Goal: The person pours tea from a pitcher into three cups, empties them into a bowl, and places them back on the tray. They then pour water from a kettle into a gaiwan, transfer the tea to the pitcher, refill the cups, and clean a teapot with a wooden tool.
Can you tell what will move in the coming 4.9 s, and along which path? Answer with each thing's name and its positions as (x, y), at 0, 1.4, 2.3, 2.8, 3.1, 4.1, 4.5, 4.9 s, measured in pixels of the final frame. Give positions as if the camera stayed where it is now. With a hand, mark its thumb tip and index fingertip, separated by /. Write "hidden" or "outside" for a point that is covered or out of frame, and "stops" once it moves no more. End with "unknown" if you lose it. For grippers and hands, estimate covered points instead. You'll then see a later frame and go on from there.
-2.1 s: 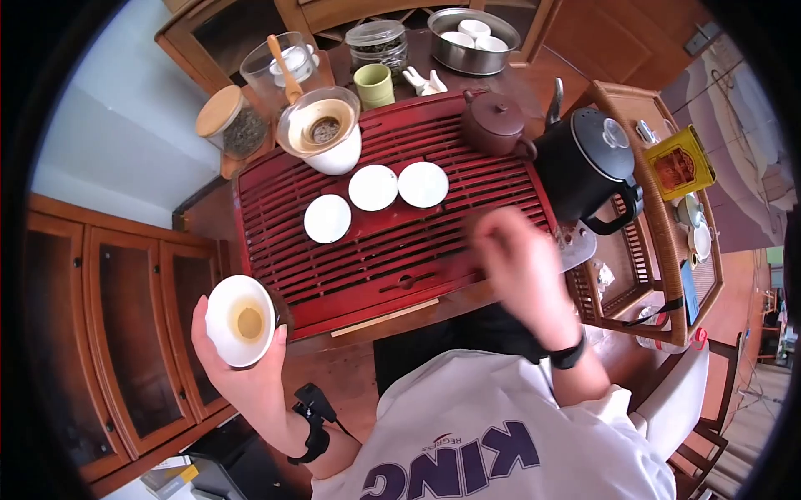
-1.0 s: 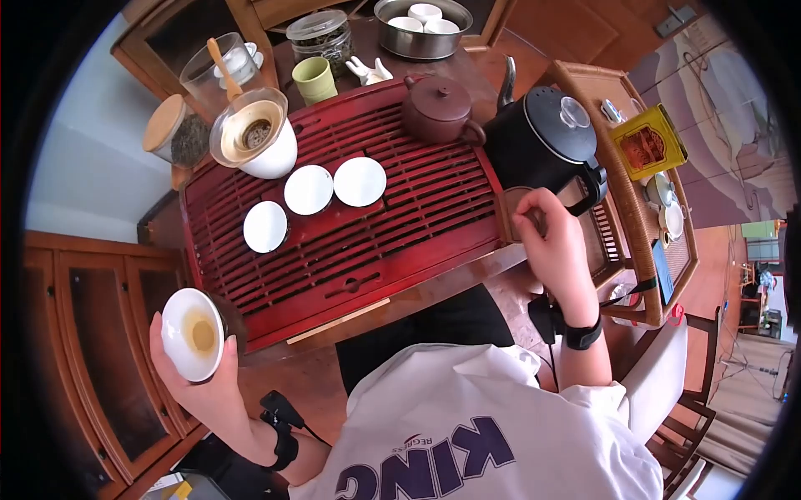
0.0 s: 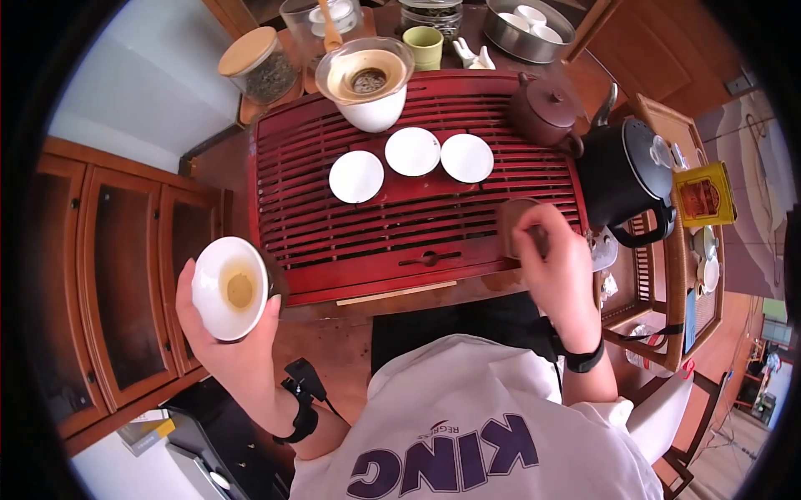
glass pitcher with white funnel strainer: (237, 289) (229, 206) (179, 211) (187, 217) (182, 227) (176, 248) (173, 256) (160, 282)
folded brown tea cloth: (518, 229) (261, 149) (271, 218) hidden hidden hidden hidden hidden
left hand: (265, 299)/(193, 262) (258, 226)/(196, 173) (213, 223)/(156, 180) (223, 231)/(159, 184) (218, 240)/(152, 196) unknown
right hand: (514, 232)/(516, 228) (289, 154)/(265, 129) (278, 195)/(284, 191) (286, 130)/(282, 119) (316, 248)/(298, 227) (321, 180)/(311, 170) (307, 202)/(306, 197) (264, 208)/(260, 202)

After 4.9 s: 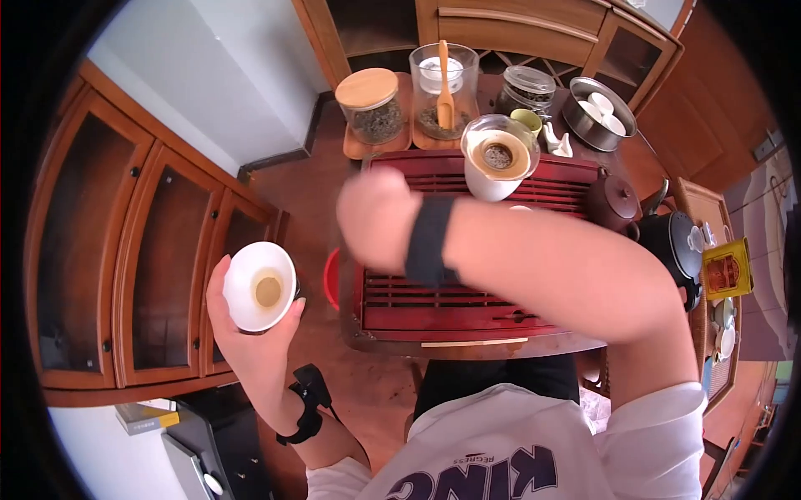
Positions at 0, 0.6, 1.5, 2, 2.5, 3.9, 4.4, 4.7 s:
glass pitcher with white funnel strainer: (262, 287) (256, 318) (336, 312) (370, 312) (378, 308) (583, 241) (624, 185) (629, 185)
folded brown tea cloth: hidden hidden (597, 295) (625, 247) (611, 240) (622, 209) (613, 211) (614, 206)
left hand: (296, 303)/(228, 257) (291, 331)/(221, 290) (359, 338)/(291, 274) (393, 342)/(331, 267) (404, 335)/(339, 264) (581, 293)/(584, 175) (633, 226)/(616, 151) (627, 210)/(626, 149)
right hand: (379, 245)/(372, 238) (378, 304)/(371, 269) (603, 293)/(609, 280) (627, 246)/(633, 238) (615, 230)/(608, 226) (629, 196)/(617, 198) (615, 203)/(604, 199) (611, 210)/(603, 200)

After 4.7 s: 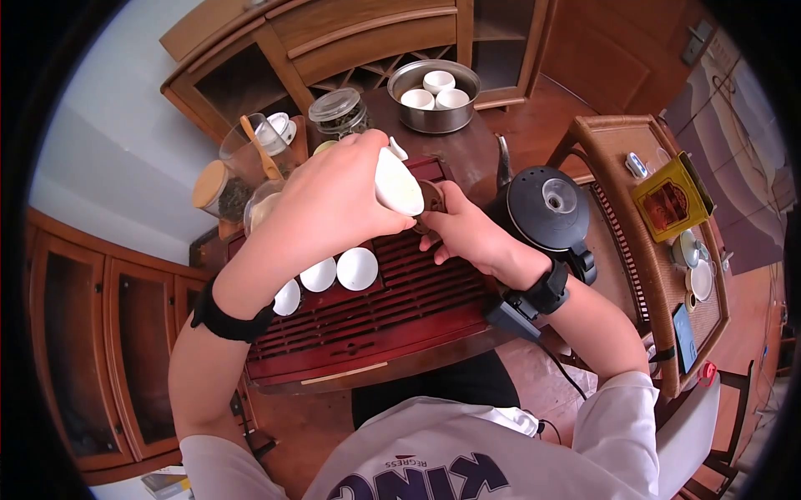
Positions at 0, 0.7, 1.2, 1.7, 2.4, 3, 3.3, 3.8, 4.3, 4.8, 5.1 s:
glass pitcher with white funnel strainer: (394, 185) (372, 156) (173, 241) (173, 326) (206, 285) (210, 285) (211, 288) stops
folded brown tea cloth: (429, 203) (425, 171) (437, 164) (447, 157) hidden hidden hidden hidden (425, 320) (453, 299) (380, 311)
left hand: (397, 217)/(380, 145) (383, 188)/(345, 122) (184, 248)/(149, 194) (185, 327)/(155, 310) (219, 283)/(185, 269) (225, 286)/(197, 268) (225, 292)/(195, 273) (224, 295)/(194, 275) (218, 297)/(194, 276) unknown
right hand: (419, 212)/(419, 199) (425, 199)/(427, 186) (438, 165)/(446, 157) (445, 151)/(451, 151) (410, 162)/(411, 160) (444, 239)/(442, 239) (433, 209)/(430, 206) (445, 233)/(439, 229) (451, 337)/(449, 322) (454, 300)/(462, 294) (395, 315)/(402, 311)

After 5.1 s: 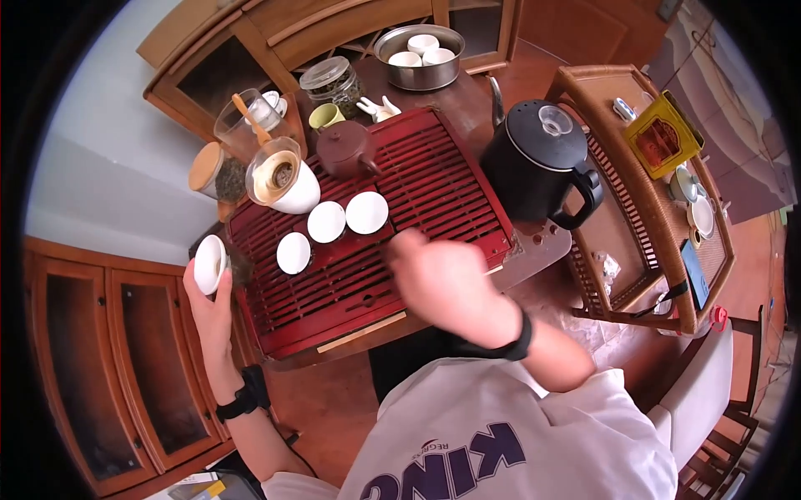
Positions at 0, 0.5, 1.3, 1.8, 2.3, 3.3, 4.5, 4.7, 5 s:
glass pitcher with white funnel strainer: (218, 265) (218, 265) (214, 265) (221, 257) (229, 243) (225, 253) stops
folded brown tea cloth: (394, 252) (471, 209) (469, 231) (466, 243) (465, 246) (444, 227) (441, 209) stops
left hand: (224, 271)/(197, 257) (225, 271)/(199, 257) (232, 264)/(197, 256) (239, 257)/(200, 254) (249, 248)/(212, 234) (301, 332)/(247, 307) (319, 284)/(269, 259) (317, 280)/(267, 260) (322, 276)/(262, 251)
right hand: (410, 255)/(417, 250) (468, 217)/(480, 213) (475, 223)/(480, 208) (469, 240)/(478, 224) (467, 242)/(476, 225) (450, 229)/(447, 190) (449, 224)/(446, 200) (447, 224)/(444, 193) (371, 244)/(341, 191)

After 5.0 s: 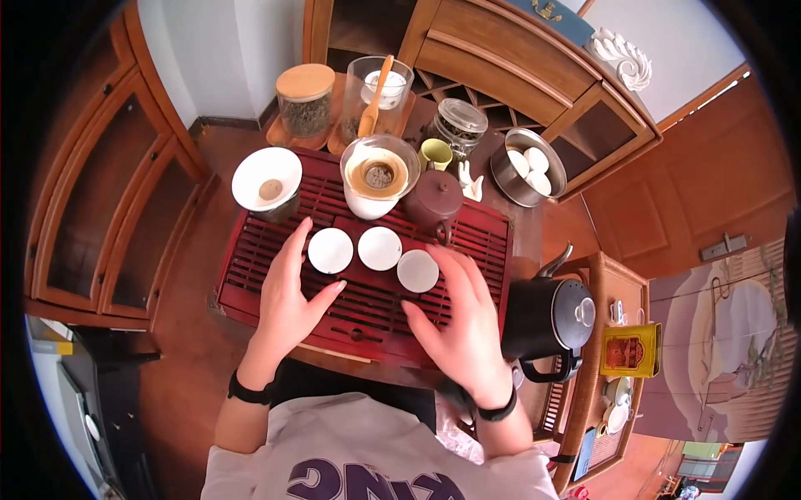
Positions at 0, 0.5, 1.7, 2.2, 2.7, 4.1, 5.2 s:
brown clay teapot: (433, 200) (433, 200) (433, 200) (433, 200) (433, 200) (465, 218) (407, 278)
small white teacup: (330, 250) (330, 253) (326, 263) stops
small white teacup: (379, 247) (375, 258) (369, 271) stops
left hand: (335, 284)/(307, 220) (337, 280)/(311, 223) (332, 287)/(316, 241) (333, 288)/(317, 242) (332, 287)/(317, 242) (333, 287)/(314, 233) (330, 289)/(316, 234)
right hand: (416, 305)/(436, 252) (369, 280)/(379, 233) (390, 294)/(399, 240) (370, 294)/(386, 246) (393, 288)/(448, 209) (492, 239)/(480, 253) (455, 282)/(451, 322)

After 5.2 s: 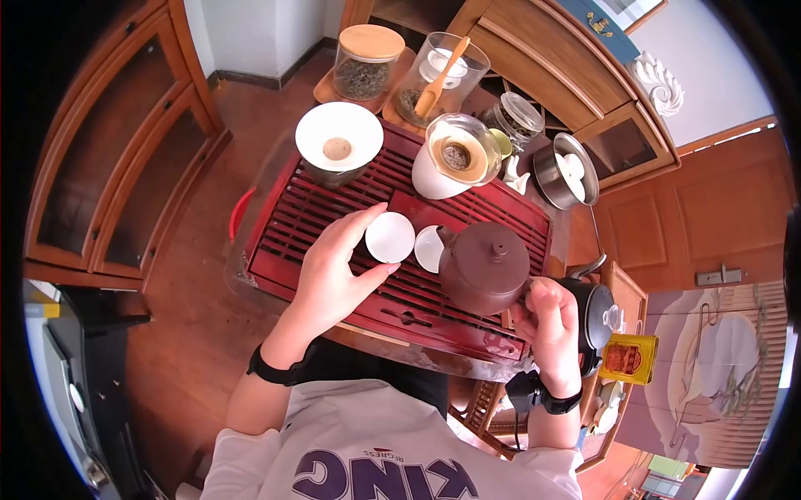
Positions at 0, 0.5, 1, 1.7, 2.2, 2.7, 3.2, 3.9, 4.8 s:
brown clay teapot: (484, 267) (526, 191) (540, 168) (525, 140) (538, 139) (515, 129) (529, 128) (519, 114) (539, 116)
right hand: (535, 278)/(522, 316) (582, 199)/(574, 233) (587, 168)/(584, 198) (560, 139)/(577, 162) (570, 140)/(599, 164) (540, 135)/(579, 148) (551, 138)/(583, 145) (541, 133)/(572, 132) (564, 144)/(599, 142)

